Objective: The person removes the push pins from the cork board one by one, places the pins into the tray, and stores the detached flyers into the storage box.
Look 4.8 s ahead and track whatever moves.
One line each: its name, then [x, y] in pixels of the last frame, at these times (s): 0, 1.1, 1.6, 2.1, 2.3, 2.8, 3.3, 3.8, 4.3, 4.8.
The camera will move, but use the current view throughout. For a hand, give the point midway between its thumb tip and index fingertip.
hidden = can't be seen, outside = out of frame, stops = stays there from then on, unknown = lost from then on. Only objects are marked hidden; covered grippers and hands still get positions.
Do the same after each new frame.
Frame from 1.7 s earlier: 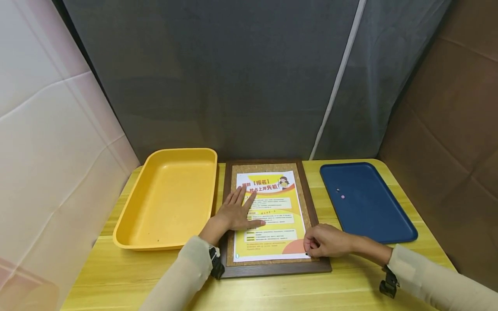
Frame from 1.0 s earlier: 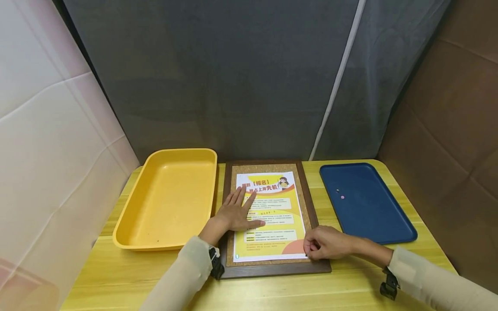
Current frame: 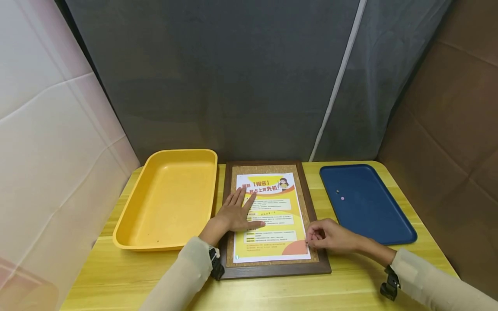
dark blue push pin: [307, 244] [314, 222] [321, 213] [328, 207] [332, 206] [341, 202] [350, 201] [352, 202] [353, 204] hidden
right hand: [297, 243] [305, 221] [311, 212] [318, 207] [321, 206] [330, 201] [338, 199] stops

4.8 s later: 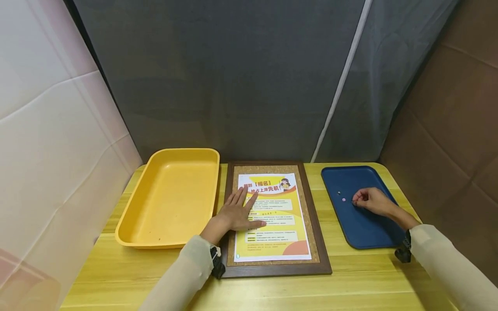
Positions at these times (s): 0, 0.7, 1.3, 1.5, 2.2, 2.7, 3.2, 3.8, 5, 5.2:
right hand: [342, 203] [329, 200] [311, 205] [306, 207] [283, 221] [265, 229] [250, 239] [238, 249] [231, 253] [231, 253]

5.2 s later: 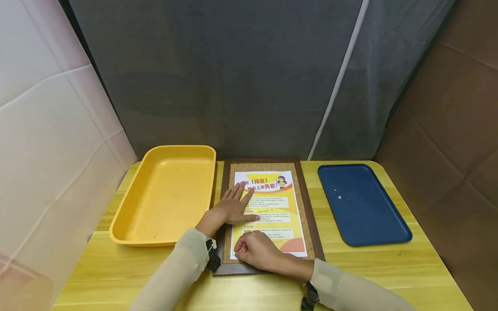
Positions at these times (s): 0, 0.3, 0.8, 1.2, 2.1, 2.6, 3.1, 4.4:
light green push pin: [235, 253] hidden hidden hidden [241, 252] [249, 249] [258, 241] hidden
right hand: [227, 251] [227, 251] [228, 252] [226, 254] [233, 252] [241, 248] [250, 240] unknown

